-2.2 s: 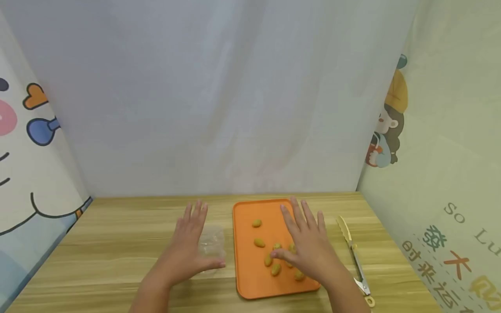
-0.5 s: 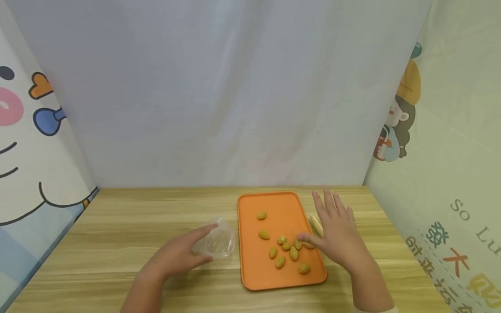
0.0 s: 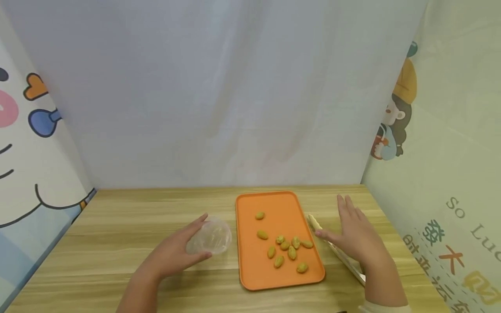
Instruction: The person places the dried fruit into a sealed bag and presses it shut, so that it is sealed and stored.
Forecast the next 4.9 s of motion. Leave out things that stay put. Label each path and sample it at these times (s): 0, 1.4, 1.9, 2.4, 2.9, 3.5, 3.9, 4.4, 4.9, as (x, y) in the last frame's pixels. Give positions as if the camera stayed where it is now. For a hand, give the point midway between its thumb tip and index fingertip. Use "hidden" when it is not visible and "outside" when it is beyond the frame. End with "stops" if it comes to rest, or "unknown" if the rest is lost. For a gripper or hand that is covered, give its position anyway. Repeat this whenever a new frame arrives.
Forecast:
small clear plastic container: (210, 237) (204, 229) (203, 228) (200, 229) (204, 231) (206, 234) (207, 237) (210, 239) (212, 239)
metal tongs with yellow tips: (342, 256) (347, 249) (347, 246) (347, 238) (348, 231) (346, 224) (335, 219) (324, 221) (326, 227)
left hand: (210, 230) (202, 218) (202, 217) (203, 221) (206, 225) (208, 229) (210, 234) (212, 234) (215, 236)
right hand: (320, 208) (337, 251) (340, 251) (341, 237) (342, 229) (341, 220) (328, 224) (318, 226) (321, 227)

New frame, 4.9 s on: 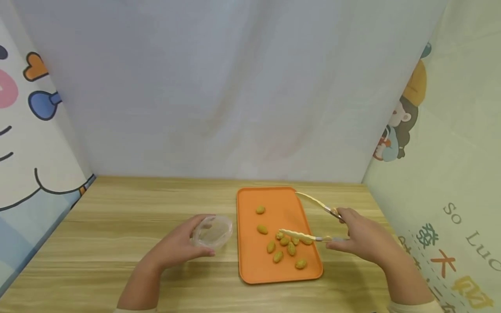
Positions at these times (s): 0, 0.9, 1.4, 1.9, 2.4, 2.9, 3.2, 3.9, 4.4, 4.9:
metal tongs with yellow tips: (327, 226) (318, 223) (309, 216) (296, 214) (292, 216) (289, 216) (288, 216) (294, 217) (296, 220) (296, 225)
right hand: (321, 224) (310, 225) (304, 221) (296, 219) (291, 219) (289, 220) (289, 220) (294, 222) (295, 224) (295, 228)

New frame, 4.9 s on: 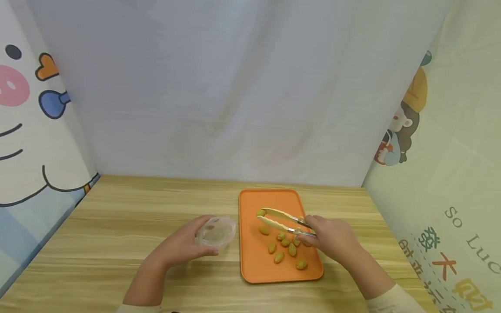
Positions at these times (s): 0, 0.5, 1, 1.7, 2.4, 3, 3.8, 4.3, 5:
metal tongs with yellow tips: (298, 227) (295, 228) (285, 231) (271, 236) (271, 234) (297, 236) (312, 240) (322, 249) (339, 262)
yellow-brown almond: (261, 213) (256, 214) (244, 218) (227, 225) (214, 234) (214, 230) (209, 233) stops
right hand: (298, 230) (293, 232) (288, 236) (272, 240) (273, 239) (294, 240) (307, 242) (317, 249) (338, 263)

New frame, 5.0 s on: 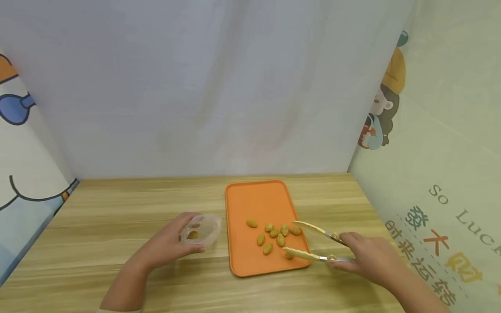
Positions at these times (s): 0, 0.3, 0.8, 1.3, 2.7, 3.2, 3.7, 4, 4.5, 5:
small clear plastic container: (201, 231) (201, 231) (199, 226) (199, 226) (200, 227) (201, 227) (201, 227) (202, 233) (207, 243) (208, 243)
metal tongs with yellow tips: (330, 249) (330, 254) (326, 256) (326, 258) (325, 257) (324, 254) (319, 249) (319, 249) (319, 253) (311, 248)
yellow-brown almond: (193, 235) (193, 236) (191, 229) (191, 229) (192, 230) (192, 230) (192, 232) (194, 237) (198, 248) (199, 248)
yellow-brown almond: (290, 255) (290, 255) (290, 255) (290, 255) (284, 247) (279, 241) (273, 236) (272, 236) (271, 240) (261, 236)
left hand: (205, 227) (204, 227) (203, 222) (203, 222) (204, 224) (204, 224) (204, 224) (206, 229) (210, 239) (211, 239)
right hand: (328, 249) (330, 257) (326, 258) (328, 260) (329, 261) (324, 256) (318, 252) (319, 252) (318, 255) (310, 252)

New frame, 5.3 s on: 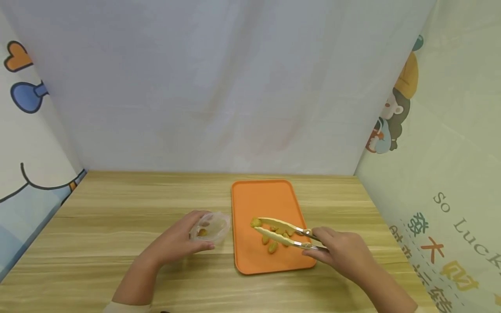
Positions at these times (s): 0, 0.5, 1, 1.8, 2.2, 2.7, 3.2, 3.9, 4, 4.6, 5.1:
small clear plastic container: (211, 229) (211, 229) (213, 235) (217, 236) stops
metal tongs with yellow tips: (303, 239) (294, 235) (287, 237) (278, 235) (275, 233) (274, 233) (280, 224) (292, 218) (293, 218) (308, 215) (320, 216)
yellow-brown almond: (202, 232) (203, 233) (205, 239) (209, 240) stops
yellow-brown almond: (256, 223) (245, 222) (236, 226) (227, 226) (224, 227) (220, 240) (214, 235) stops
left hand: (214, 224) (214, 225) (216, 231) (221, 233) stops
right hand: (302, 243) (293, 239) (288, 241) (279, 239) (276, 239) (275, 238) (281, 231) (294, 225) (295, 226) (309, 225) (321, 224)

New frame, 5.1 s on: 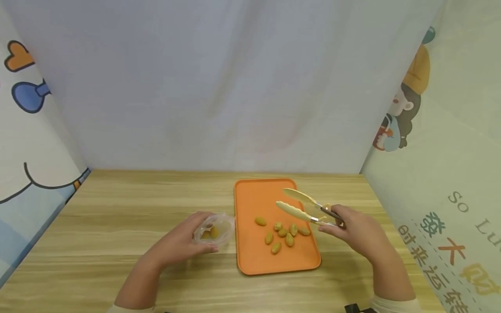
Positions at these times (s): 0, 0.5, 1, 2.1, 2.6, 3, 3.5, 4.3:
small clear plastic container: (214, 230) (217, 237) (221, 243) stops
metal tongs with yellow tips: (319, 215) (328, 218) (341, 228) (338, 240) stops
yellow-brown almond: (206, 235) (208, 241) (212, 249) stops
yellow-brown almond: (214, 232) (217, 238) (221, 245) stops
left hand: (218, 228) (221, 234) (225, 241) stops
right hand: (319, 223) (328, 227) (340, 235) (339, 245) stops

